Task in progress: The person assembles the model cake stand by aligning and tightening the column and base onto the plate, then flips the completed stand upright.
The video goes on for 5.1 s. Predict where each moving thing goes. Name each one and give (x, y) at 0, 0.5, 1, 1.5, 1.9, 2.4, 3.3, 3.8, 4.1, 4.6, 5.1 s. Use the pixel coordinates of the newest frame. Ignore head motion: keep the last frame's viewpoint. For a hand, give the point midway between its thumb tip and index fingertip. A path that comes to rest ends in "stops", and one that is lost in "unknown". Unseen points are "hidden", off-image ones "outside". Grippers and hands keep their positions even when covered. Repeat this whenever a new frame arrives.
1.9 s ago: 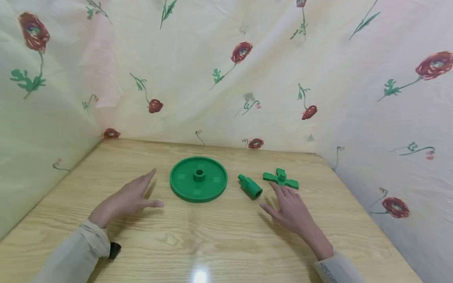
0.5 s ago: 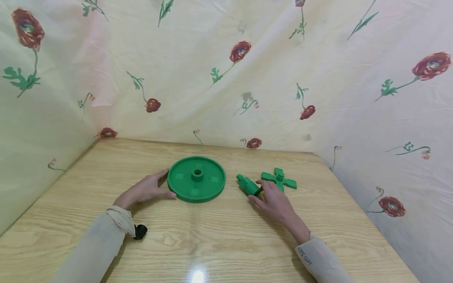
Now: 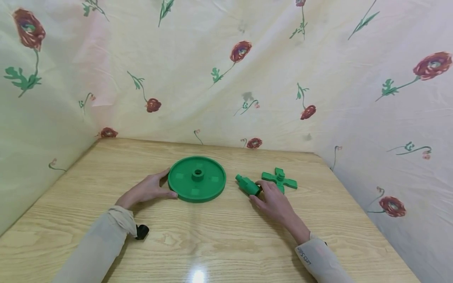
green threaded column: (248, 186) (247, 181) (230, 168) (208, 164) (204, 166) (201, 165) stops
right hand: (261, 190) (259, 181) (240, 166) (219, 159) (213, 160) (208, 157) (205, 156) stops

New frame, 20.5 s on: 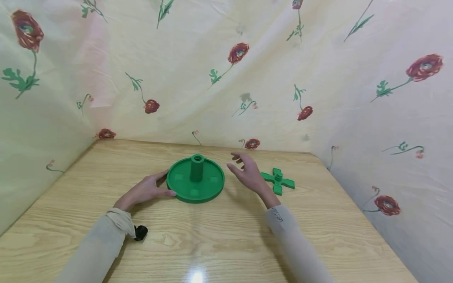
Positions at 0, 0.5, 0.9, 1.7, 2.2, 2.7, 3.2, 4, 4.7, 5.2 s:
green cross-shaped base: (277, 180) (277, 180) (277, 180) (277, 180) (276, 179) (276, 178) (272, 177) (253, 165) (230, 161) (220, 154)
right hand: (237, 159) (262, 163) (281, 164) (298, 177) (296, 182) (297, 184) (294, 181) (275, 171) (254, 166) (245, 162)

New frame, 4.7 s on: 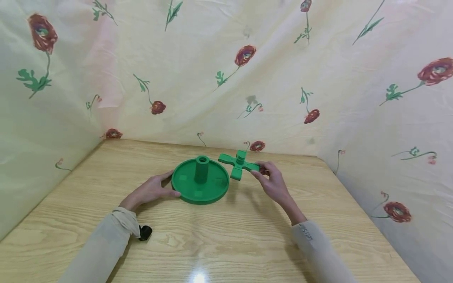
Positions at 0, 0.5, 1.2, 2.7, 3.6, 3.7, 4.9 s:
green cross-shaped base: (239, 164) (231, 155) (219, 151) (203, 155) stops
right hand: (260, 168) (250, 163) (239, 156) (222, 160) (223, 164) (223, 165) (230, 155)

